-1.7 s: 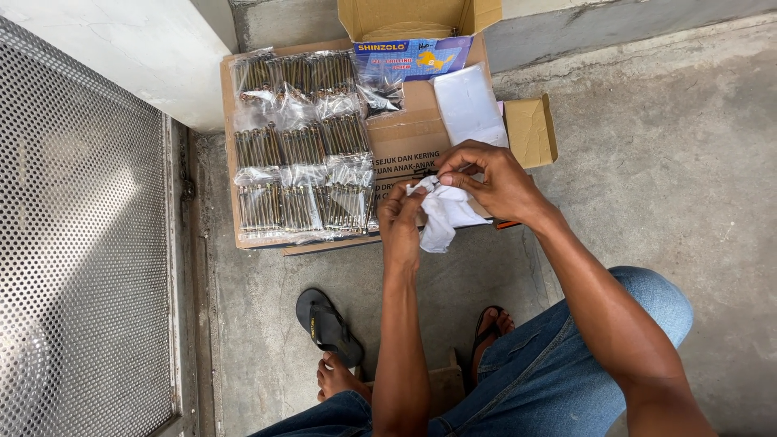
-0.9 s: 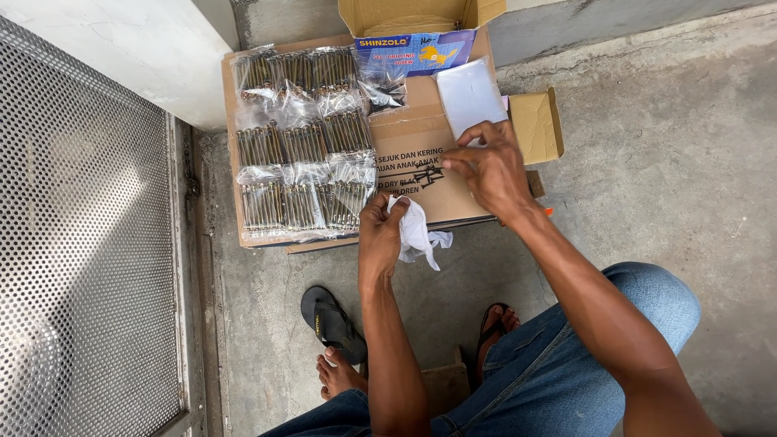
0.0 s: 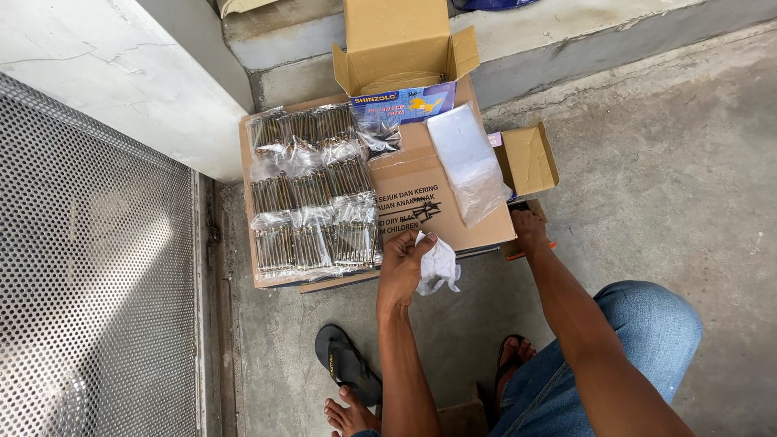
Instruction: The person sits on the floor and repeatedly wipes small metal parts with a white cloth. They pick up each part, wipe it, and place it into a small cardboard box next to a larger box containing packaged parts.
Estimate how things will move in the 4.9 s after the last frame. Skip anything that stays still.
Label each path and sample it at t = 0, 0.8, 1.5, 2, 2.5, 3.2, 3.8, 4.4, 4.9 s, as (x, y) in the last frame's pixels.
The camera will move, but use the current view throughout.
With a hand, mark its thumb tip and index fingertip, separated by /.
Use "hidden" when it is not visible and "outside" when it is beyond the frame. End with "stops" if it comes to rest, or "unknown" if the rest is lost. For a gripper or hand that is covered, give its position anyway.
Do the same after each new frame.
white cloth: (438, 263) (438, 265) (444, 247) (451, 253) (444, 244) (441, 253) stops
left hand: (435, 236)/(434, 245) (436, 241)/(434, 247) (429, 223)/(435, 224) (441, 237)/(436, 225) (425, 227)/(423, 218) (433, 231)/(428, 225) (433, 229)/(432, 224) (435, 231)/(431, 223) (425, 227)/(424, 221)
right hand: (517, 232)/(518, 220) (505, 232)/(510, 217) (442, 219)/(431, 217) (444, 232)/(445, 219) (444, 212)/(435, 215) (441, 230)/(437, 230) (437, 224)/(448, 230) (433, 220)/(441, 226) (434, 227)/(434, 218)

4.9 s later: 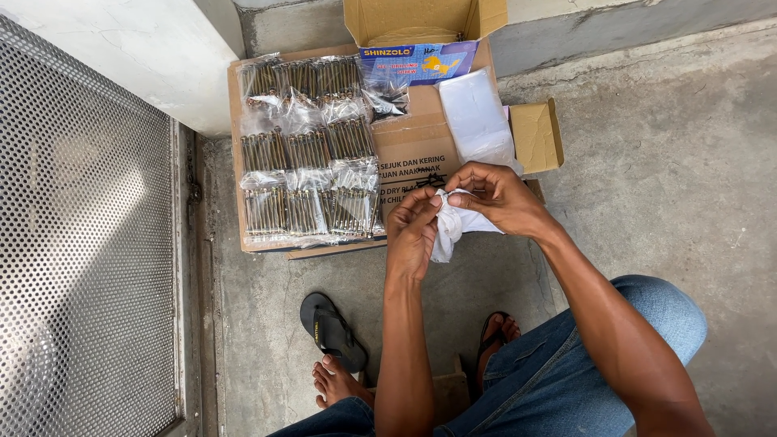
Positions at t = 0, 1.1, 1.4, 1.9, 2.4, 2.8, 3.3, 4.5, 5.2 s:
white cloth: (453, 223) (434, 228) (423, 229) (442, 240) (468, 253) (471, 249) (442, 226) (455, 224) (460, 241)
small black screw: hidden hidden hidden hidden hidden hidden hidden (444, 199) (457, 213)
left hand: (438, 198)/(436, 191) (414, 203)/(411, 197) (394, 202)/(392, 198) (437, 220)/(438, 215) (475, 237)/(477, 232) (477, 235)/(477, 230) (431, 199)/(428, 193) (439, 207)/(432, 201) (457, 219)/(452, 208)
right hand: (449, 199)/(450, 189) (461, 183)/(459, 176) (449, 184)/(447, 180) (536, 154)/(534, 154) (508, 206)/(510, 201) (497, 215)/(507, 196) (524, 184)/(529, 185) (457, 196)/(446, 200) (460, 220)/(457, 208)

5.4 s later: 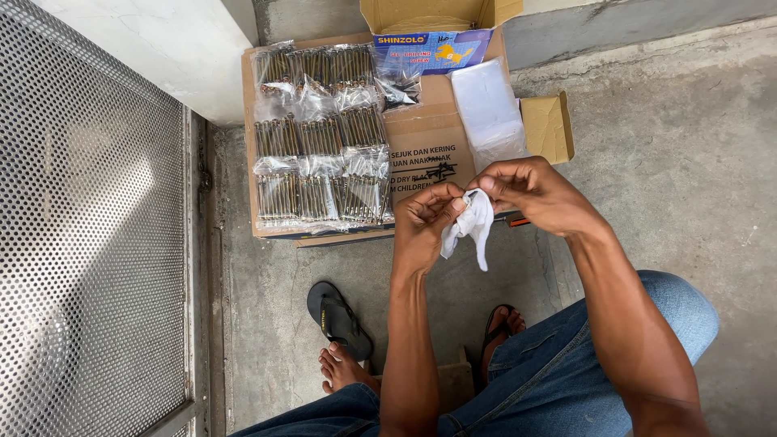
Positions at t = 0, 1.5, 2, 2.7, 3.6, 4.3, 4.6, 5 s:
white cloth: (472, 220) (470, 217) (470, 219) (464, 217) (454, 221) (432, 229) (437, 225) (446, 236)
small black screw: (466, 193) (462, 188) (458, 187) (455, 187) (453, 191) (451, 177) hidden hidden
left hand: (466, 200)/(462, 193) (465, 197)/(459, 189) (454, 188)/(451, 181) (453, 193)/(448, 184) (446, 185)/(440, 178) (422, 192)/(421, 188) (430, 195)/(417, 180) (449, 218)/(441, 212)
right hand: (480, 184)/(470, 193) (470, 180)/(491, 206) (465, 190)/(466, 199) (464, 180)/(468, 198) (455, 196)/(454, 187) (461, 182)/(462, 177) (473, 160)/(469, 157) (540, 175)/(541, 177)

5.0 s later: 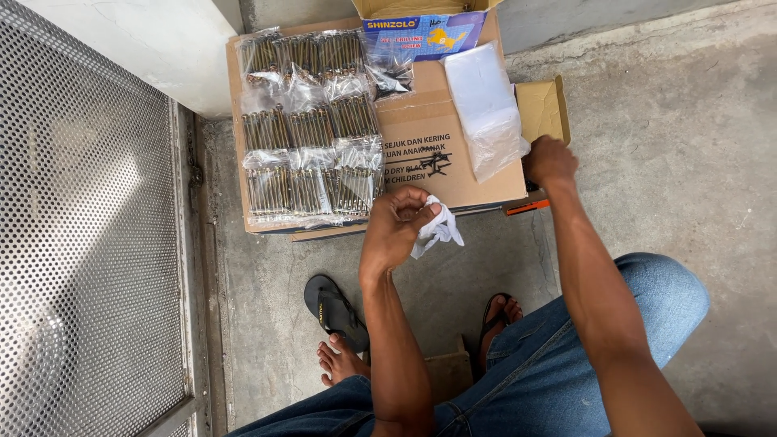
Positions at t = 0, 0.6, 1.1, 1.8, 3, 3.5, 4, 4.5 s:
white cloth: (438, 227) (441, 230) (439, 214) (443, 211) (476, 198) (489, 193) stops
small black screw: hidden hidden hidden (457, 187) (492, 176) (492, 174) (495, 168) (490, 174)
left hand: (441, 209)/(433, 203) (442, 210)/(443, 209) (432, 191)/(426, 185) (439, 190)/(433, 181) (493, 180)/(494, 169) (485, 180)/(488, 172) (489, 172)/(489, 161) (488, 179)/(487, 172)
right hand: (534, 162)/(535, 164) (496, 191)/(505, 176) (509, 165)/(511, 168) (458, 186)/(456, 179) (497, 179)/(493, 175) (496, 172)/(501, 180) (498, 166)/(497, 167) (488, 176)/(487, 168)

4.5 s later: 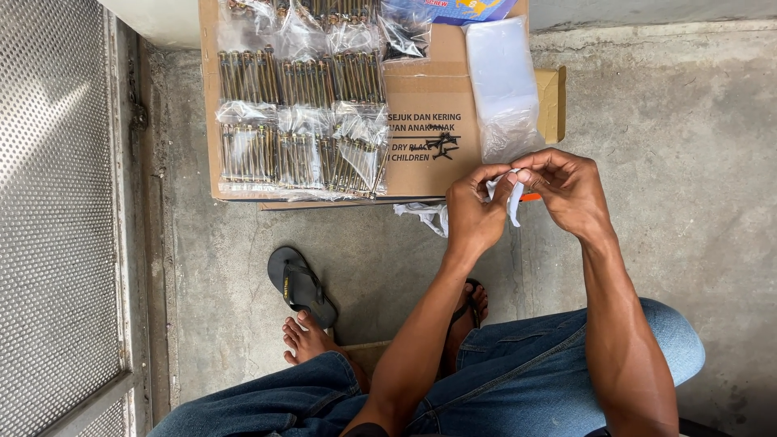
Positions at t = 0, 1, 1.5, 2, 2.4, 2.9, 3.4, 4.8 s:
white cloth: (509, 194) (503, 189) (506, 188) (506, 187) (502, 188) (508, 183) (504, 192) (451, 192)
left hand: (512, 178)/(512, 170) (510, 177)/(511, 169) (511, 176)/(514, 170) (507, 175)/(512, 171) (510, 179)/(513, 170) (510, 176)/(516, 167) (508, 173)/(510, 164) (455, 179)/(447, 157)
right hand: (512, 175)/(512, 165) (512, 170)/(516, 166) (515, 172)/(518, 173) (512, 172)/(515, 174) (515, 172)/(515, 170) (515, 172)/(516, 170) (515, 170)/(512, 158) (591, 98)/(587, 93)

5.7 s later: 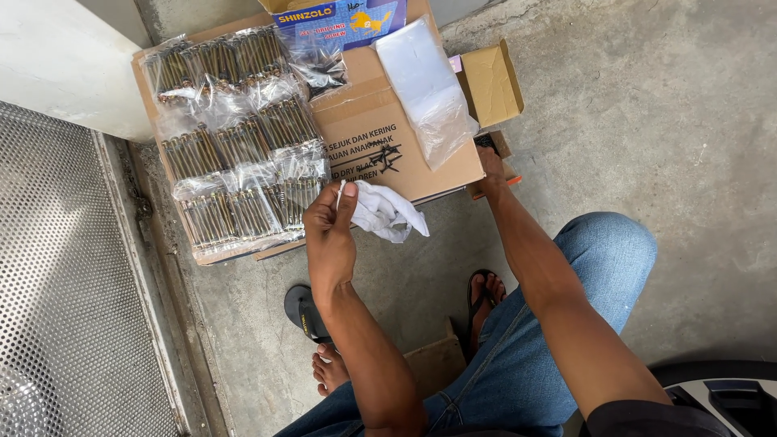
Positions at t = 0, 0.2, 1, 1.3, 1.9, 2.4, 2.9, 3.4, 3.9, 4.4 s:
white cloth: (384, 210) (390, 219) (402, 210) (428, 191) (428, 198) (422, 209) (431, 200) (428, 210) (419, 198) (404, 197)
small black screw: hidden hidden (502, 68) (421, 159) (413, 166) (417, 169) (416, 172) (414, 172) (398, 157) (385, 157)
left hand: (346, 190)/(360, 198) (352, 204)/(362, 217) (383, 186)/(395, 186) (417, 173)/(424, 168) (416, 171)/(417, 162) (422, 177)/(407, 169) (407, 176)/(401, 168) (417, 179)/(403, 169) (398, 167)/(394, 155) (386, 174)/(374, 161)
right hand: (471, 156)/(471, 164) (473, 160)/(475, 160) (512, 64)/(499, 66) (425, 152)/(413, 157) (417, 163)/(408, 158) (421, 169)/(416, 172) (431, 160)/(429, 173) (422, 177)/(417, 168) (405, 161)/(403, 162) (387, 167)/(379, 161)

